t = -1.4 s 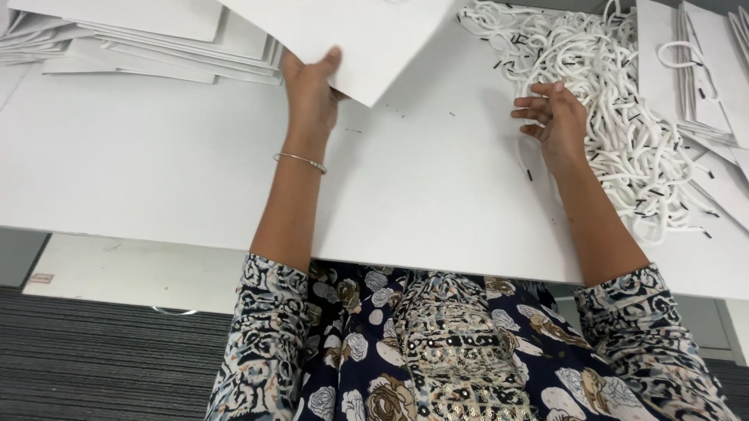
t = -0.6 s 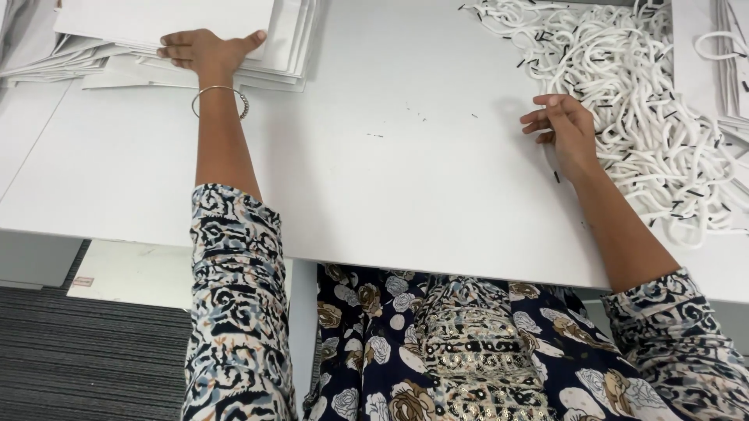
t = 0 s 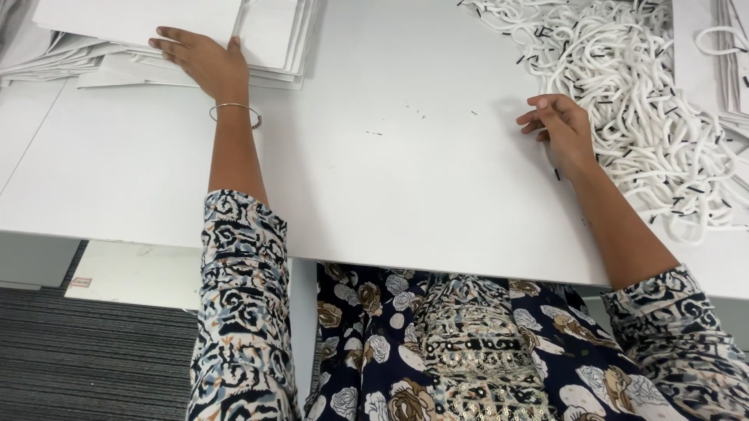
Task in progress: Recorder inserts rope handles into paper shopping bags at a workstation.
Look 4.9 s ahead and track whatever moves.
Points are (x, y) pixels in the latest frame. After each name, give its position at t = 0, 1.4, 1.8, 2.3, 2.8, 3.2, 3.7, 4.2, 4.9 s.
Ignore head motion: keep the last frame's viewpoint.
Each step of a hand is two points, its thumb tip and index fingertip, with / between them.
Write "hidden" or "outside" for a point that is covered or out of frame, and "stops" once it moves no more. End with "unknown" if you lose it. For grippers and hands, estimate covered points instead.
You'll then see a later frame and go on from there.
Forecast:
white paper bag with logo and rope handles: (138, 18) outside stops
left hand: (235, 35)/(155, 28) (499, 232)/(523, 197) (497, 233)/(519, 197) (489, 238)/(513, 202) (487, 240)/(512, 205) (496, 236)/(519, 202) stops
right hand: (542, 100)/(530, 105) outside outside outside outside outside outside outside outside

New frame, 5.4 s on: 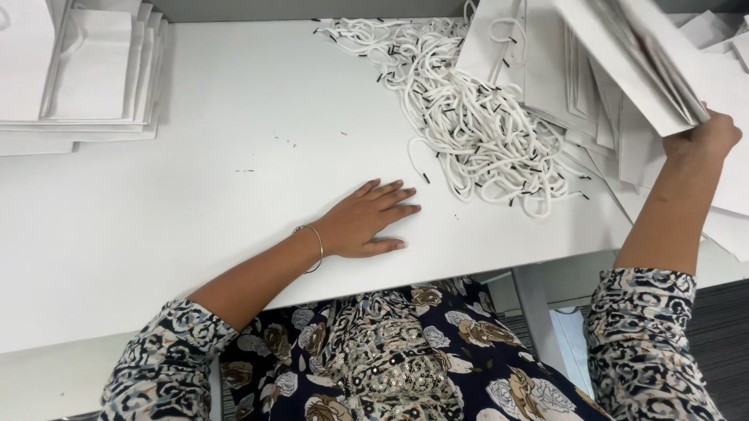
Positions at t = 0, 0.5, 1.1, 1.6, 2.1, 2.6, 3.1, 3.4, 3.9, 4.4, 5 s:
white paper bag with round logo: (644, 58) (372, 150) (332, 179) (343, 181) (343, 181) (343, 181) (349, 184) stops
white rope handle with black tips: hidden hidden hidden (485, 96) (417, 142) (421, 157) (415, 159) (414, 159) (423, 157) stops
left hand: (404, 245)/(416, 205) (290, 114)/(283, 90) (321, 218)/(321, 149) (332, 214)/(331, 151) (350, 215)/(348, 158) (343, 208)/(338, 162) (341, 210)/(332, 154) (341, 211)/(326, 136) (343, 195)/(329, 141) (337, 188)/(333, 142) (335, 182)/(333, 143)
right hand: (704, 104)/(702, 98) (444, 108)/(449, 85) (434, 177)/(438, 169) (484, 92)/(481, 91) (370, 145)/(362, 143) (353, 169)/(347, 163) (338, 174)/(335, 162) (337, 169)/(338, 164) (358, 168)/(349, 170) (355, 173)/(344, 171) (347, 182)/(343, 178)

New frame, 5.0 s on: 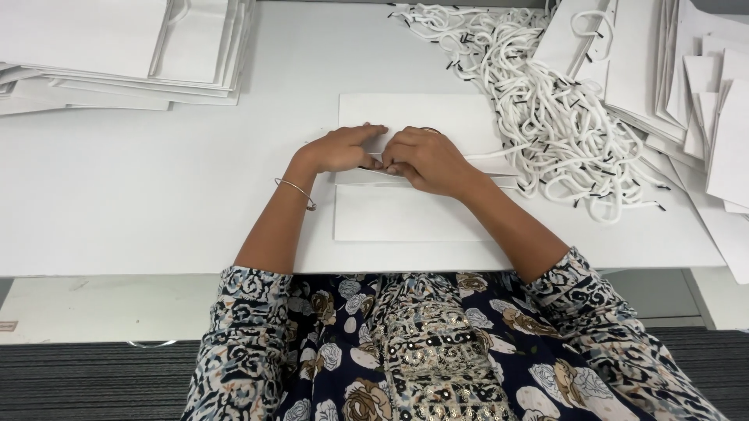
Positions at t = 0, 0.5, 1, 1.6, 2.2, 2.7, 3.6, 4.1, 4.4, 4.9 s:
white rope handle with black tips: (470, 158) (475, 155) (449, 138) (437, 123) (431, 118) (411, 126) (413, 134) stops
left hand: (379, 169)/(380, 129) (381, 171)/(380, 130) (366, 169)/(387, 133) (419, 166)/(418, 167) (435, 185)/(416, 173) (417, 174)/(420, 172) (416, 166)/(421, 162) (412, 164)/(420, 159) stops
right hand: (393, 170)/(390, 166) (393, 162)/(392, 151) (417, 124)/(419, 109) (444, 107)/(443, 111) (464, 115)/(463, 98) (445, 143)/(444, 139) (442, 159)/(437, 159) (444, 173)/(433, 165) (443, 172)/(432, 164) (435, 148)/(434, 158)

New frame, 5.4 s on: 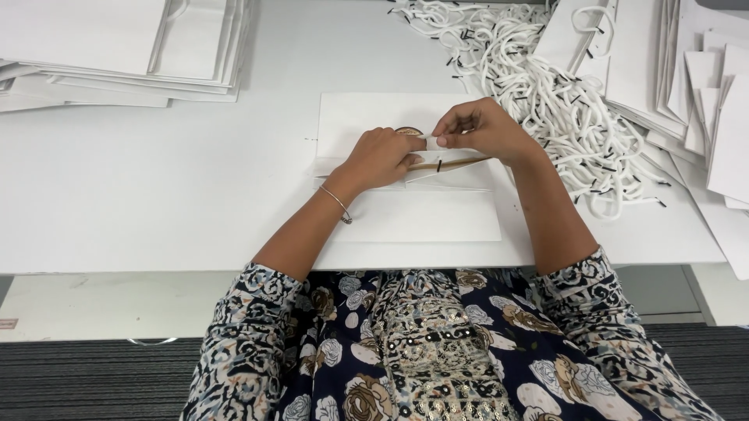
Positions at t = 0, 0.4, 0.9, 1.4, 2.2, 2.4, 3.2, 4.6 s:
white paper bag with round logo: (407, 173) (407, 172) (407, 172) (420, 181) (421, 181) (431, 207) (421, 188) (422, 186)
white rope handle with black tips: (424, 137) (433, 125) (430, 144) hidden hidden hidden hidden hidden
left hand: (414, 159)/(421, 153) (415, 156)/(420, 151) (418, 159)/(420, 155) (407, 177)/(380, 170) (383, 159)/(389, 154) (393, 164)/(400, 164) (389, 154)/(381, 139) (382, 174)/(379, 143)
right hand: (439, 145)/(436, 139) (447, 120)/(450, 101) (436, 187)/(420, 140) (446, 152)/(436, 149) (447, 147)/(438, 144) (451, 154)/(443, 154) (444, 114)/(451, 115) (537, 24)/(536, 21)

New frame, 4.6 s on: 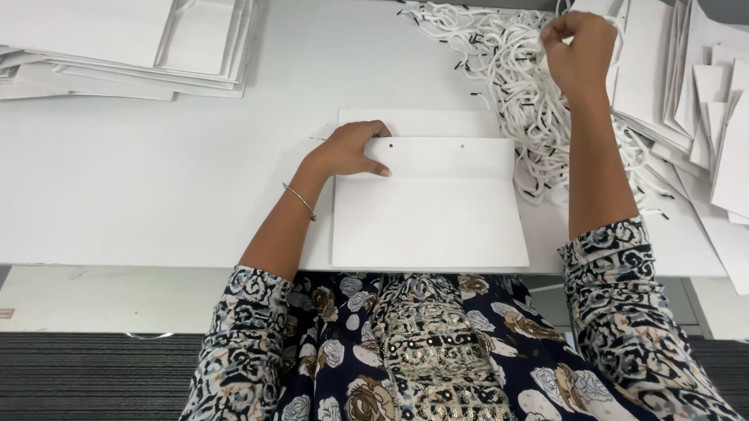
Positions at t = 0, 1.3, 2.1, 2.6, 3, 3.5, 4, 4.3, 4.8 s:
white rope handle with black tips: (548, 56) (461, 150) (456, 180) (455, 179) (453, 179) (456, 181) stops
white rope handle with black tips: hidden (451, 116) (465, 95) stops
left hand: (387, 176)/(386, 145) (387, 179)/(385, 143) (391, 168)/(388, 139) (390, 153)/(387, 139) (390, 156)/(386, 140) (392, 161)/(389, 141) (387, 159)/(391, 136) (393, 130)/(395, 125) (394, 135)/(394, 120)
right hand: (549, 36)/(549, 33) (473, 110)/(462, 108) (400, 154)/(394, 142) (404, 158)/(397, 144) (388, 160)/(390, 146) (400, 146)/(398, 141) (392, 154)/(405, 136) (390, 154)/(402, 129) (390, 159)/(404, 139)

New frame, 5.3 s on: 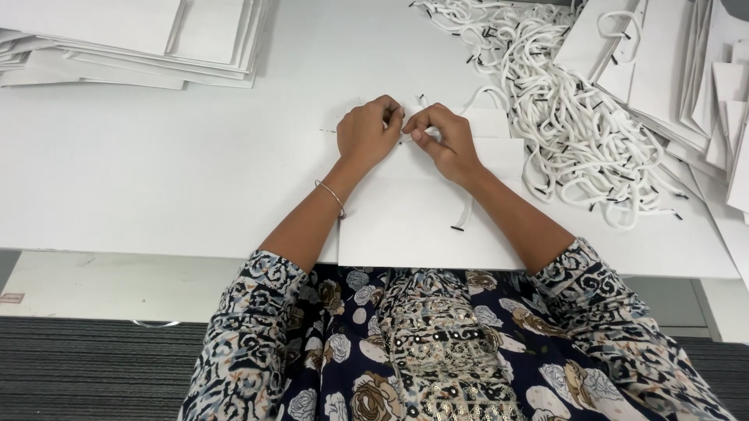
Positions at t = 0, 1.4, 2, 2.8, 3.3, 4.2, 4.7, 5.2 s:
white paper bag with round logo: (431, 189) (437, 178) (435, 172) (426, 176) stops
white rope handle with black tips: (465, 185) (469, 165) (469, 147) (453, 163) (450, 165) stops
left hand: (401, 112)/(397, 118) (457, 206)/(446, 120) (450, 159)/(453, 121) (445, 147)/(429, 135) (443, 145)/(430, 130) stops
right hand: (411, 132)/(419, 135) (475, 102)/(490, 102) (475, 107)/(474, 105) (476, 127)/(472, 121) (461, 140)/(459, 127) (470, 130)/(468, 125) (462, 121)/(469, 115) (460, 132)/(466, 125)

